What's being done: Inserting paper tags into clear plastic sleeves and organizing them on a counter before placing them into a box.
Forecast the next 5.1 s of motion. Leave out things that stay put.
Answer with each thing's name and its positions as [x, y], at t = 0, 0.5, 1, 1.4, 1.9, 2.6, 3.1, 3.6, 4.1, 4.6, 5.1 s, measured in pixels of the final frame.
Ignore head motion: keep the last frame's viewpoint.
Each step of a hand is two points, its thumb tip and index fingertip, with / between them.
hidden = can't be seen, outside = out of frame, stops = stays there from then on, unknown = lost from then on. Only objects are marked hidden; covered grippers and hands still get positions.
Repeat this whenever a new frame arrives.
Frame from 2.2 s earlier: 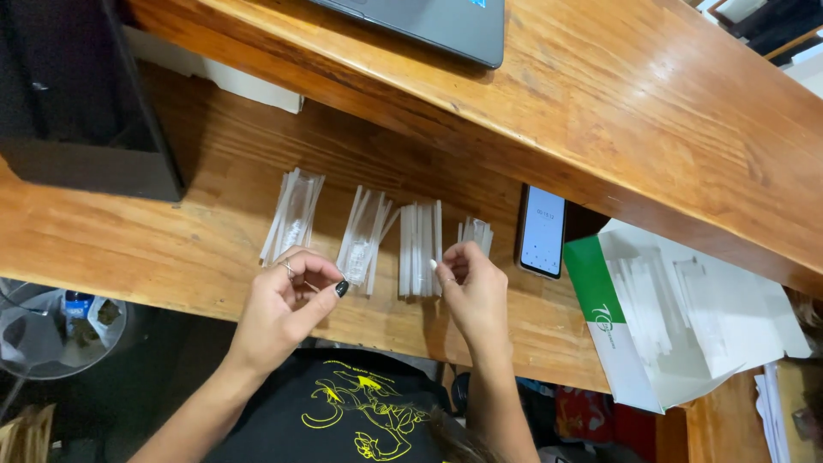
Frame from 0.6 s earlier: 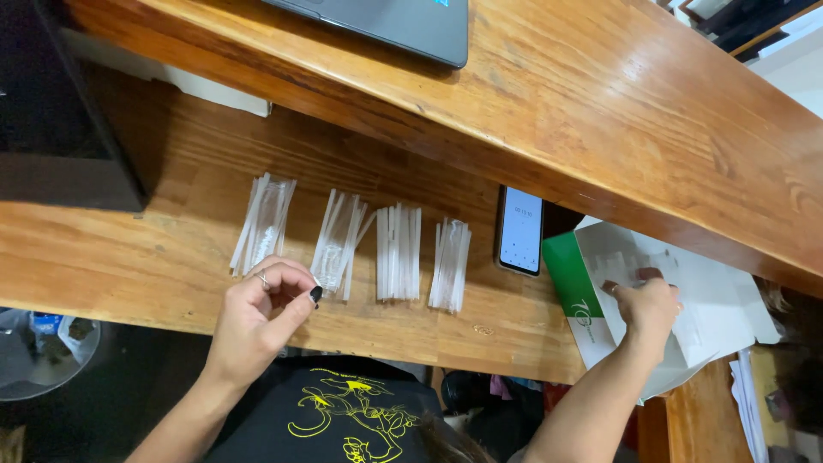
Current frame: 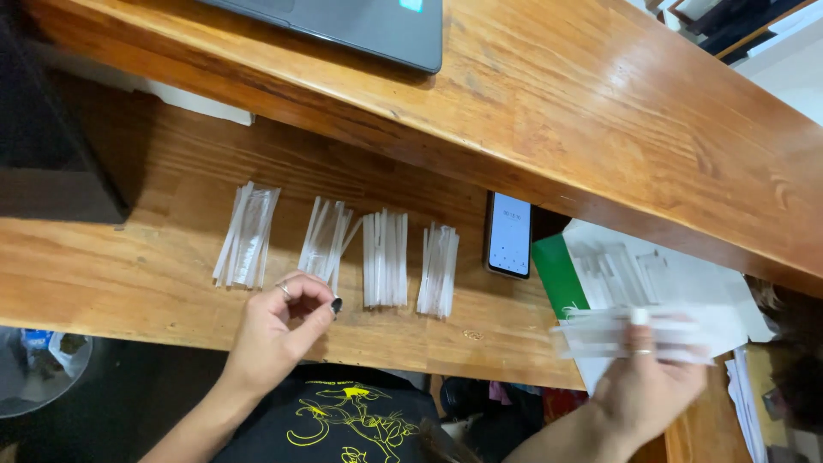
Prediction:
small bunch of clear plastic sleeves: [628, 336] [411, 315] [393, 304] [383, 315] [366, 319] [352, 336] [359, 286] [291, 254] [298, 280] [334, 296] [413, 278]
clear plastic sleeve: hidden hidden hidden hidden hidden hidden hidden [393, 310] [402, 254] [396, 255] hidden
left hand: [330, 310]/[332, 310] [394, 327]/[397, 305] [375, 314]/[371, 296] [360, 307]/[376, 271] [355, 308]/[368, 300] [361, 323]/[364, 317] [376, 320]/[359, 288] [285, 270]/[288, 249] [291, 262]/[306, 259] [331, 275]/[348, 279] [317, 249]/[324, 245]
right hand: [638, 314]/[666, 312] [405, 306]/[408, 287] [406, 300]/[414, 280] [399, 302]/[419, 273] [387, 300]/[409, 279] [410, 301]/[403, 299] [404, 294]/[399, 287] [447, 297]/[445, 285] [413, 267]/[401, 272] [420, 279]/[415, 267] [468, 253]/[453, 246]

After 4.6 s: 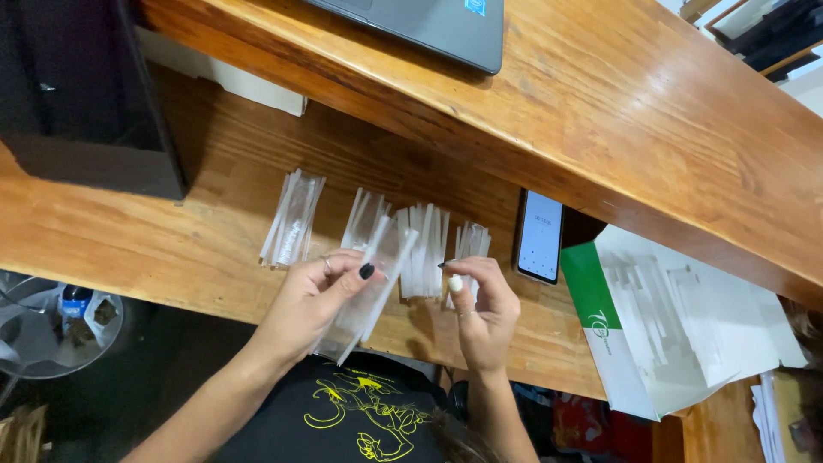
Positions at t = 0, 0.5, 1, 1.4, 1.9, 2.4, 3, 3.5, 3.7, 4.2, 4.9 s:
small bunch of clear plastic sleeves: [369, 286] [443, 275] [455, 293] [425, 294] [407, 297] [412, 309] [450, 322] [473, 316] [479, 312] [468, 312] [376, 277]
clear plastic sleeve: hidden [338, 272] [362, 243] hidden hidden hidden hidden hidden hidden hidden hidden
clear plastic sleeve: hidden hidden hidden hidden hidden [391, 281] [292, 221] [301, 227] [302, 226] [302, 224] hidden
left hand: [368, 265]/[383, 271] [355, 240]/[361, 237] [365, 217]/[349, 215] [418, 251]/[421, 234] [420, 269]/[421, 270] [395, 256]/[397, 253] [284, 183]/[286, 184] [276, 194]/[279, 184] [280, 197]/[283, 184] [288, 203]/[273, 172] [372, 293]/[371, 296]
right hand: [453, 276]/[448, 264] [500, 254]/[485, 247] [509, 266]/[489, 257] [472, 270]/[462, 245] [442, 282]/[450, 262] [449, 300]/[456, 295] [495, 292]/[495, 283] [519, 295]/[520, 288] [527, 297]/[530, 290] [515, 293]/[519, 286] [457, 293]/[457, 270]

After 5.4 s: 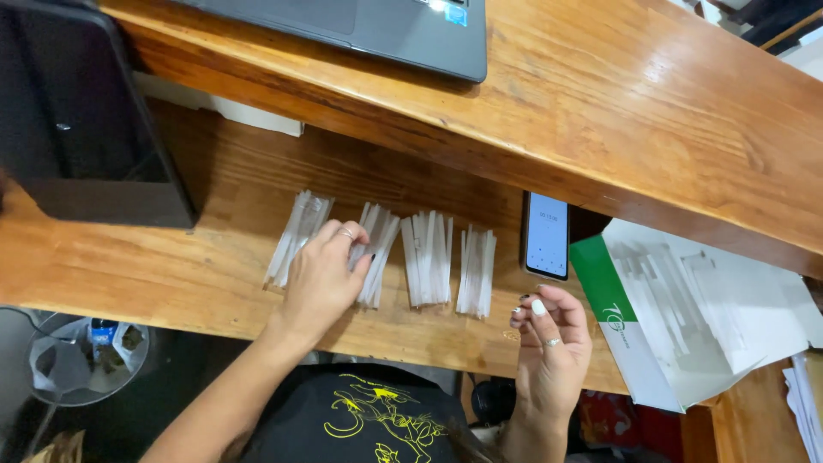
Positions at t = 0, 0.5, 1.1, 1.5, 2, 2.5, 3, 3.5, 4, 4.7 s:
large bunch of clear plastic sleeves: hidden hidden [660, 291] [665, 289] [704, 313] [700, 303] [562, 315] [474, 328] [475, 342] [472, 332]
clear plastic sleeve: hidden hidden hidden hidden hidden [587, 295] [507, 284] stops
clear plastic sleeve: hidden hidden hidden hidden hidden hidden hidden [429, 338] [301, 238] [307, 239]
left hand: [363, 258]/[365, 243] [365, 263]/[356, 235] [359, 267]/[351, 253] [356, 278]/[349, 262] [352, 277]/[348, 266] [401, 305]/[409, 286] [448, 340]/[460, 313] [427, 322]/[433, 313] [284, 225]/[289, 200] [301, 220]/[284, 199]
right hand: [537, 306]/[543, 291] [671, 294]/[674, 289] [632, 296]/[655, 302] [643, 298]/[674, 302] [726, 319]/[752, 318] [716, 304]/[739, 300] [574, 308]/[586, 289] [473, 312]/[462, 294] [472, 323]/[469, 299] [467, 319]/[468, 292]

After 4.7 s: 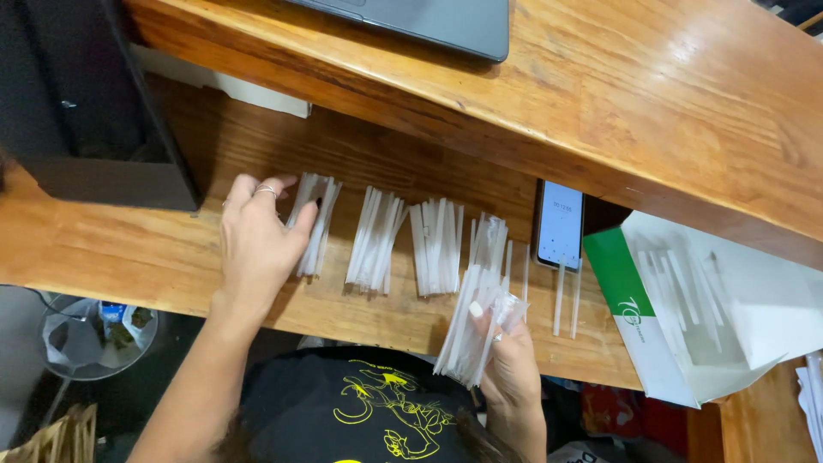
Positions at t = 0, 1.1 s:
large bunch of clear plastic sleeves: [478, 324] [462, 319]
left hand: [307, 206]/[290, 184] [410, 291]/[416, 301]
right hand: [474, 311]/[476, 283] [453, 292]/[448, 286]

